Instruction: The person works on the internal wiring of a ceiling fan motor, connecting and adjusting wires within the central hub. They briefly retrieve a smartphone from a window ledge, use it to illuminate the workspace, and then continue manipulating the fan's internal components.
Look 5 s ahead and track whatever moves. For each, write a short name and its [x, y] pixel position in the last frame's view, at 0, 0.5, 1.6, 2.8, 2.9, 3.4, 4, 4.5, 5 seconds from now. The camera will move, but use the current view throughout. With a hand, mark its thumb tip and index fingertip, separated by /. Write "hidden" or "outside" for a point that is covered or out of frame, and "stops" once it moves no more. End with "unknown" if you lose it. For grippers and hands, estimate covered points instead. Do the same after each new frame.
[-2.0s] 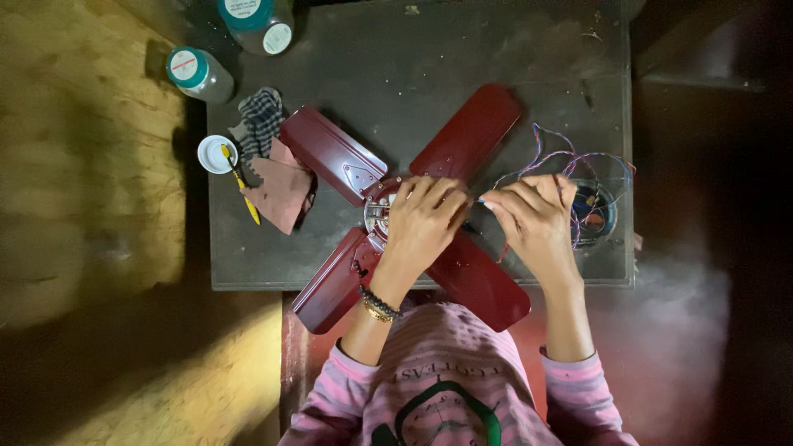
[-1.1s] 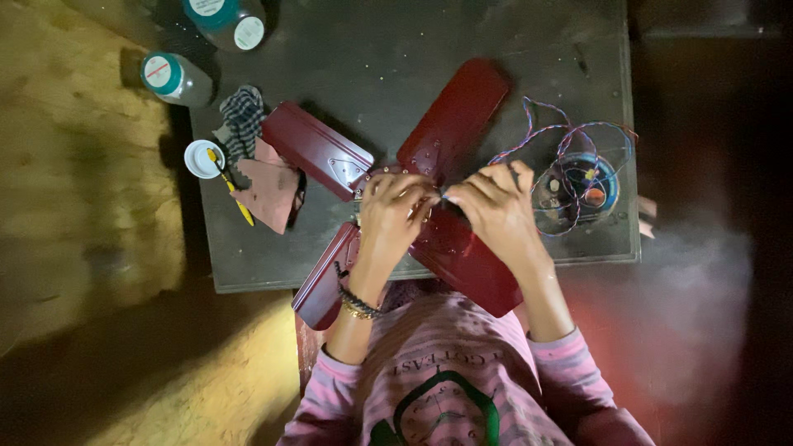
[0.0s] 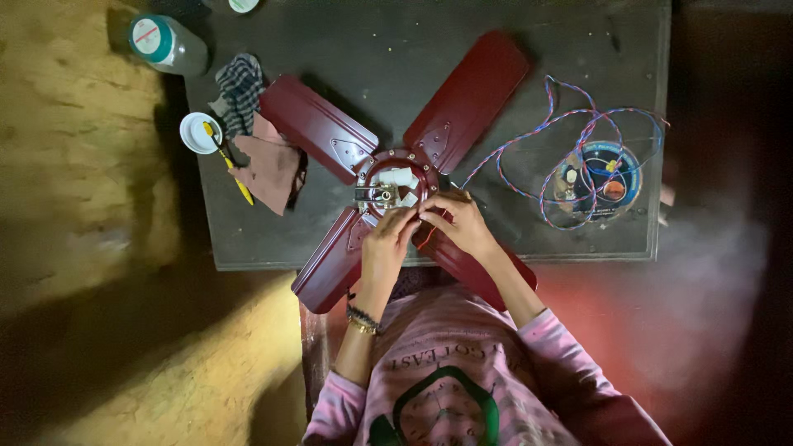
left hand: [417, 221]/[414, 209] [415, 229]/[412, 225] [406, 227]/[406, 225] [417, 225]/[413, 222] [414, 225]/[412, 222] [375, 228]/[372, 221] [382, 224]/[381, 211] stops
right hand: [424, 215]/[424, 208] [427, 225]/[428, 220] [428, 223]/[429, 220] [428, 224]/[430, 220] [427, 225]/[430, 219] [418, 206]/[420, 203] [411, 205]/[411, 201] stops

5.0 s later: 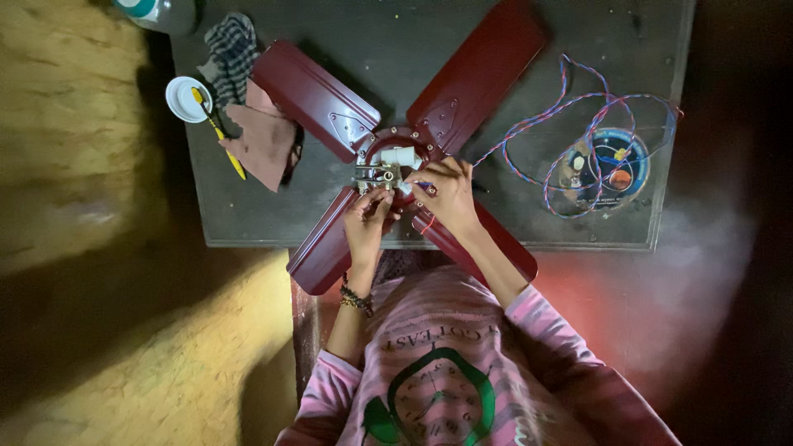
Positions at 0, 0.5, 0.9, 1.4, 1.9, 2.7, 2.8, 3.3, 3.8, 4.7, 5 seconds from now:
left hand: [388, 199]/[388, 190] [385, 198]/[385, 190] [411, 217]/[407, 201] [411, 216]/[408, 211] [417, 214]/[411, 209] [419, 226]/[415, 223] [420, 224]/[417, 216] [422, 222]/[422, 214] [413, 216]/[411, 211] stops
right hand: [413, 187]/[412, 181] [416, 184]/[414, 178] [428, 207]/[428, 201] [427, 213]/[428, 207] [432, 194]/[433, 181] [432, 225]/[430, 210] [432, 221]/[432, 213] [434, 216]/[434, 208] [431, 213]/[431, 206] stops

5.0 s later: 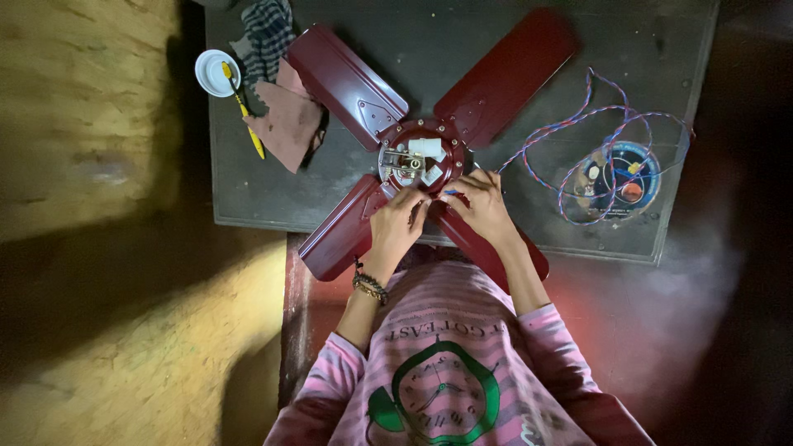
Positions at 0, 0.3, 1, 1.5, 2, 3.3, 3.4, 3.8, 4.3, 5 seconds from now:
left hand: [424, 203]/[425, 201] [423, 202]/[422, 198] [424, 199]/[422, 195] [423, 192]/[419, 193] [419, 197]/[420, 188] [424, 198]/[420, 193] [422, 198]/[421, 193] [407, 195]/[404, 189] [420, 194]/[411, 197] [415, 189]/[412, 184]
right hand: [444, 199]/[446, 193] [443, 198]/[446, 194] [441, 197]/[444, 192] [441, 197]/[445, 191] [440, 195]/[443, 191] [439, 195]/[442, 190] [438, 195]/[442, 191] [490, 153]/[493, 146] [458, 115]/[467, 95] [486, 181]/[494, 174]

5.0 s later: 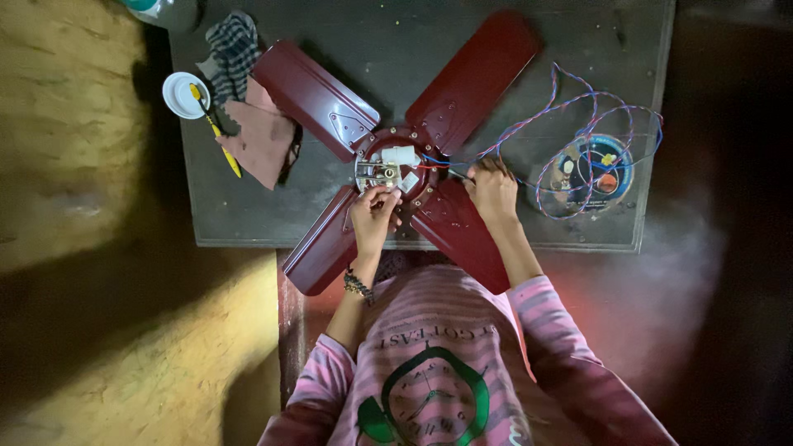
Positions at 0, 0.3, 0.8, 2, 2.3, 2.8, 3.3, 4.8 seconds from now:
small black-handled screwdriver: [465, 178] [456, 205] [415, 208] [415, 214] [419, 214] stops
left hand: [397, 194]/[394, 189] [392, 194]/[395, 190] [391, 187]/[399, 186] [398, 185]/[399, 182] [398, 183]/[402, 182] [402, 187]/[407, 185] [403, 187]/[410, 185] [401, 185]/[407, 177]
right hand: [467, 183]/[473, 175] [454, 210]/[458, 205] [413, 210]/[413, 202] [415, 205]/[412, 202] [420, 203]/[414, 201] [417, 203]/[413, 201] [420, 206]/[415, 204] [422, 199]/[419, 199]

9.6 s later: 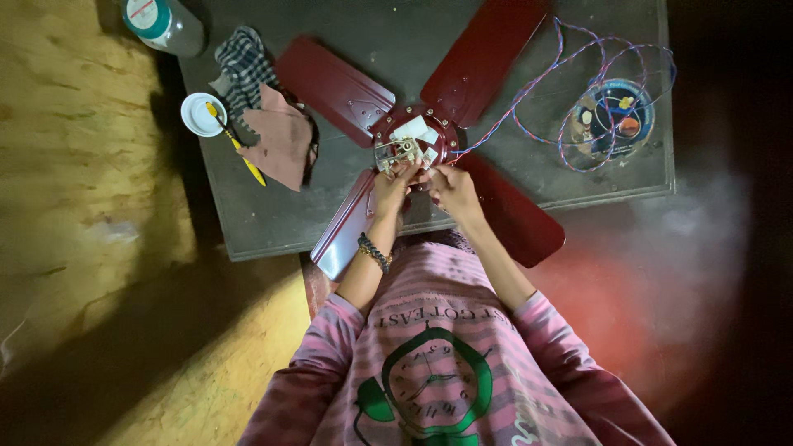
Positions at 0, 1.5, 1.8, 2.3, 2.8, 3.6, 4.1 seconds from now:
right hand: [433, 173]/[426, 177] [432, 171]/[435, 163] [448, 178]/[439, 173] [439, 183]/[434, 175] [438, 177]/[429, 174] [435, 179]/[436, 168] [440, 186]/[437, 167]

